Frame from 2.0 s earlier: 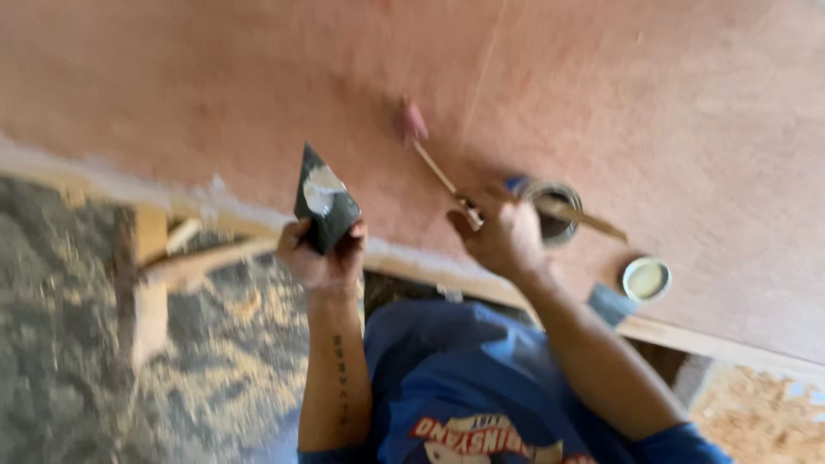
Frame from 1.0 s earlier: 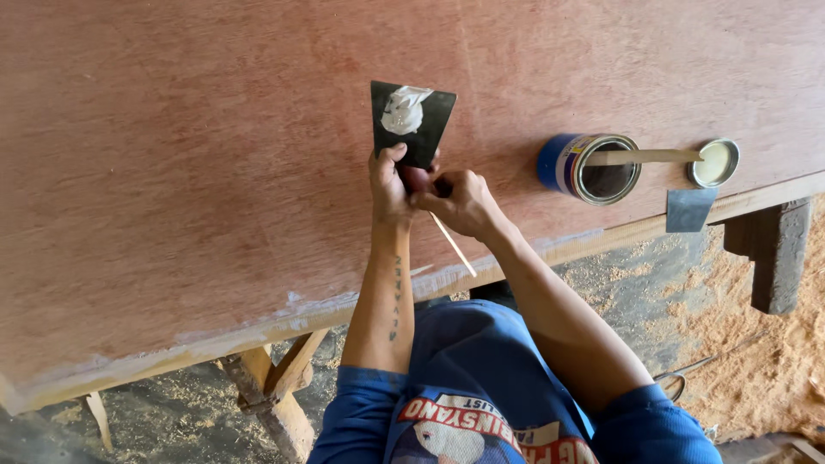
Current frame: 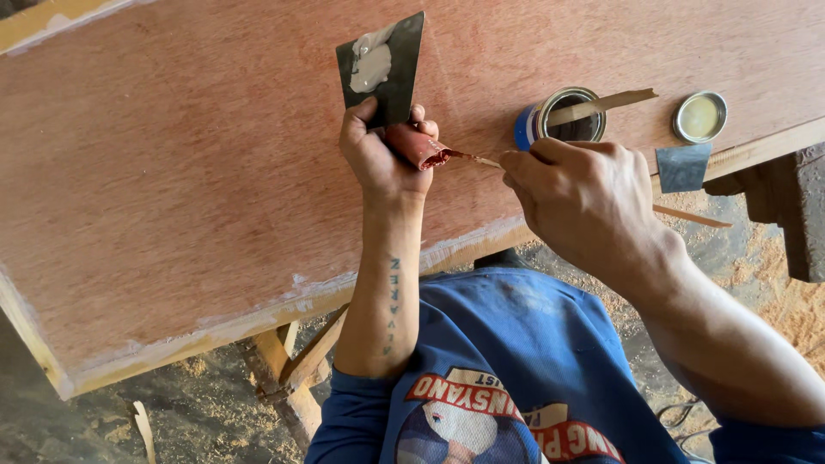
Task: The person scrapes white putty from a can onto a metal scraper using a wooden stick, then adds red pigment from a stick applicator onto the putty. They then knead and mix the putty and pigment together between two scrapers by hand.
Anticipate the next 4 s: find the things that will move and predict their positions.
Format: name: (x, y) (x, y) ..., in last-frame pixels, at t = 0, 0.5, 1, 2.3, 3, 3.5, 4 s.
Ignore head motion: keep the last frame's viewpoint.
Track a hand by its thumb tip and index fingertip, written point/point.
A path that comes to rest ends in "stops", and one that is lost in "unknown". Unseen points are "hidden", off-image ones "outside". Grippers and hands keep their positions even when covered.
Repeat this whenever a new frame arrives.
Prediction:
metal scraper with putty: (382, 71) (386, 78) (384, 80) (390, 77) (456, 156) (465, 172) (476, 175)
red pigment tube: (418, 147) (427, 158) (431, 161) (435, 153) (430, 232) (442, 247) (454, 249)
thin wooden stick: (580, 189) (580, 218) (538, 216) (521, 201) (586, 173) (557, 191) (561, 197)
left hand: (369, 99)/(388, 88) (377, 109)/(394, 99) (378, 114)/(391, 103) (382, 111)/(396, 98) (414, 171)/(446, 139) (410, 173)/(449, 129) (426, 174)/(465, 136)
right hand: (507, 178)/(511, 169) (505, 200)/(506, 190) (501, 212)/(499, 195) (504, 204)/(501, 186) (598, 177)/(596, 162) (566, 194)/(568, 182) (579, 202)/(584, 188)

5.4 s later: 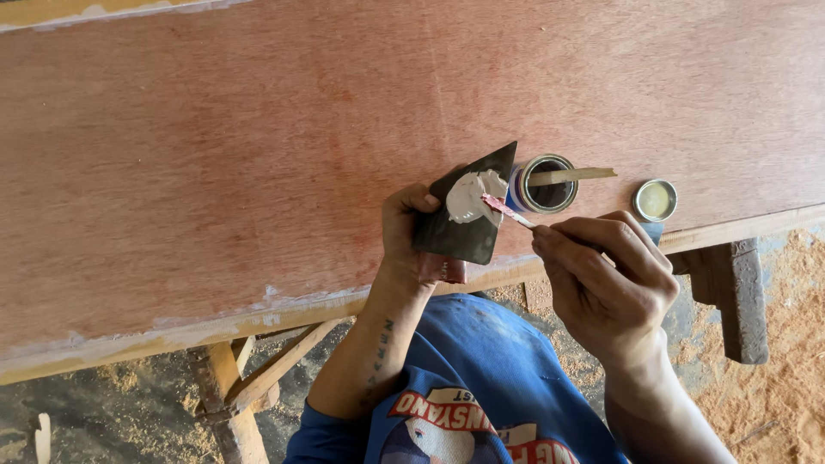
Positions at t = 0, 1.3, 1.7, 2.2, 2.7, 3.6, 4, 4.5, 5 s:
metal scraper with putty: (467, 206) (455, 206) (457, 197) (447, 163) (441, 140) (443, 146) (440, 148) (470, 183) (482, 203)
red pigment tube: (443, 269) (435, 267) (440, 261) (443, 232) (450, 222) (451, 220) (449, 219) (453, 252) (455, 272)
thin wooden stick: (531, 227) (518, 230) (527, 222) (530, 242) (519, 249) (497, 263) (517, 271) (591, 232) (574, 235)
left hand: (428, 200)/(468, 177) (424, 200)/(469, 185) (426, 195)/(479, 177) (415, 176)/(453, 161) (399, 169)/(433, 152) (404, 168)/(435, 152) (403, 169)/(431, 153) (422, 185)/(459, 162) (434, 197)/(481, 181)
right hand: (537, 233)/(542, 230) (523, 241)/(527, 234) (534, 238)/(542, 215) (540, 264)/(541, 244) (547, 271)/(528, 251) (514, 278)/(502, 258) (536, 281)/(527, 261) (597, 241)/(603, 224) (582, 243)/(590, 227)

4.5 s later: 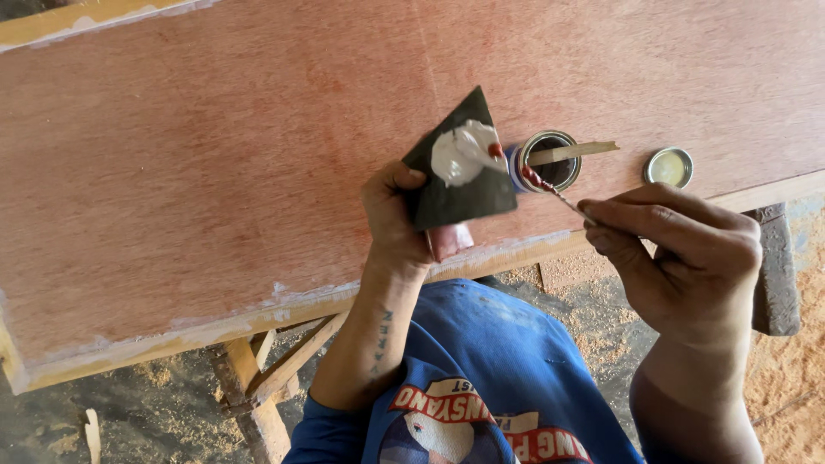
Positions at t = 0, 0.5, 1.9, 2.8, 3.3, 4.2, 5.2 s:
metal scraper with putty: (462, 168) (472, 188) (469, 189) (426, 153) (433, 144) (318, 205) (467, 203)
plain metal scraper: (650, 210) (650, 210) (650, 210) (650, 210) (650, 210) (650, 210) (694, 212)
red pigment tube: (449, 240) (449, 260) (454, 258) (443, 203) (449, 202) (378, 140) (382, 147)
thin wooden stick: (581, 213) (566, 216) (570, 226) (501, 255) (488, 228) (440, 172) (432, 167)
left hand: (412, 173)/(449, 146) (422, 185)/(470, 165) (433, 187)/(476, 169) (399, 170)/(430, 147) (405, 165)/(432, 147) (308, 222)/(306, 189) (465, 216)/(466, 188)
right hand: (589, 221)/(594, 204) (574, 224)/(579, 207) (573, 241)/(583, 219) (522, 268)/(523, 255) (491, 236)/(494, 218) (377, 166)/(393, 130) (697, 220)/(695, 212)

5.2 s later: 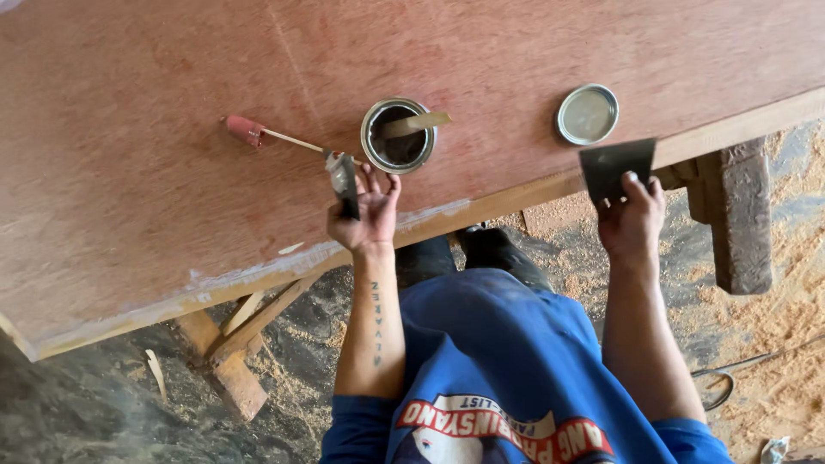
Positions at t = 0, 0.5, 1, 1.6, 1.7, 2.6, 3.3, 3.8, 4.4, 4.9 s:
metal scraper with putty: (343, 183) (363, 108) (373, 176) (566, 319) (587, 338) (648, 314) (623, 322) (618, 316) (612, 325) (605, 347)
plain metal scraper: (616, 170) (581, 95) (660, 213) (753, 382) (757, 379) (789, 448) outside (719, 454) outside outside
open blue putty can: (397, 137) (415, 66) (411, 51) stops
round metal can lid: (588, 115) (539, 34) stops
left hand: (342, 198)/(339, 167) (353, 126)/(365, 92) (341, 187)/(360, 145) (520, 302)/(569, 268) (540, 322)/(591, 291) (615, 304)/(643, 276) (591, 317)/(615, 286) (589, 303)/(585, 308) (568, 316)/(590, 303) (569, 335)/(586, 330)
right hand: (629, 176)/(632, 164) (609, 106)/(614, 89) (668, 211)/(676, 190) (701, 325)/(759, 260) (711, 328)/(764, 261) outside/(809, 395) (703, 405)/(675, 392) (765, 416)/(710, 388) (716, 459)/(675, 438) (673, 452)/(654, 445)

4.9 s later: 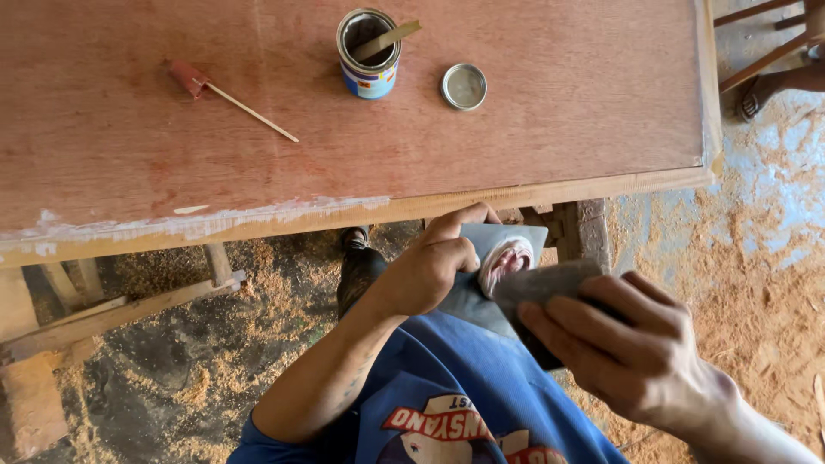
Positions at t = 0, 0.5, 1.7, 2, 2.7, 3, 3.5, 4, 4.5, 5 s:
metal scraper with putty: (495, 271) (487, 270) (480, 261) (475, 257) (476, 252) (474, 251) (477, 259) stops
plain metal scraper: (541, 300) (535, 299) (528, 264) (543, 262) (517, 263) (520, 278) (518, 275) (520, 271) (530, 263) (531, 259)
left hand: (467, 257)/(481, 258) (461, 253)/(475, 253) (446, 240)/(469, 219) (439, 237)/(463, 204) (445, 243)/(460, 234) (438, 240)/(466, 203) (437, 248)/(461, 234) (438, 248)/(462, 230) (435, 248)/(460, 225) (437, 247)/(463, 208)
right hand: (544, 325)/(529, 303) (540, 328)/(522, 306) (561, 302)/(522, 271) (581, 297)/(540, 255) (549, 292)/(515, 263) (551, 311)/(513, 274) (543, 307)/(508, 276) (548, 301)/(517, 270) (564, 293)/(529, 262) (568, 278)/(525, 247)

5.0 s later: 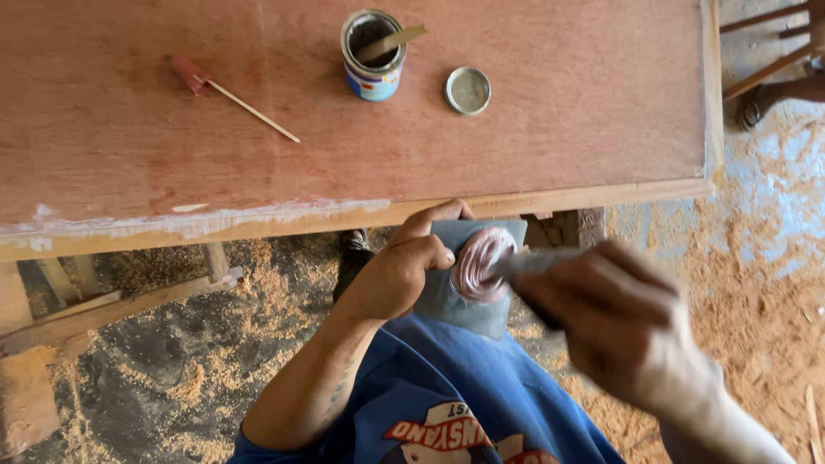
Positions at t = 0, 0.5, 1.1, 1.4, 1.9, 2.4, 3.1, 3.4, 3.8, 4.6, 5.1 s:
metal scraper with putty: (472, 273) (484, 272) (472, 261) (476, 252) (472, 239) (496, 252) (498, 227) (499, 224) (514, 233) (533, 262) (492, 262)
plain metal scraper: (531, 277) (528, 278) (545, 304) (586, 271) (587, 290) (569, 302) (592, 264) (562, 304) (649, 277) (586, 258) (536, 261)
left hand: (436, 257)/(464, 217) (447, 255)/(473, 223) (439, 239)/(464, 207) (419, 223)/(470, 201) (423, 210)/(465, 187) (449, 220)/(487, 202) (463, 213)/(478, 186) (462, 207)/(471, 174) (480, 206)/(506, 187) (529, 228)/(520, 234) (497, 201)/(494, 221)
right hand: (567, 297)/(525, 266) (573, 313)/(528, 274) (578, 339)/(542, 300) (567, 280)/(582, 275) (588, 333)/(576, 296) (574, 294)/(561, 274) (609, 271)/(622, 249) (572, 315)/(590, 297) (658, 270)/(667, 255) (582, 238)/(589, 211) (531, 247)/(534, 227)

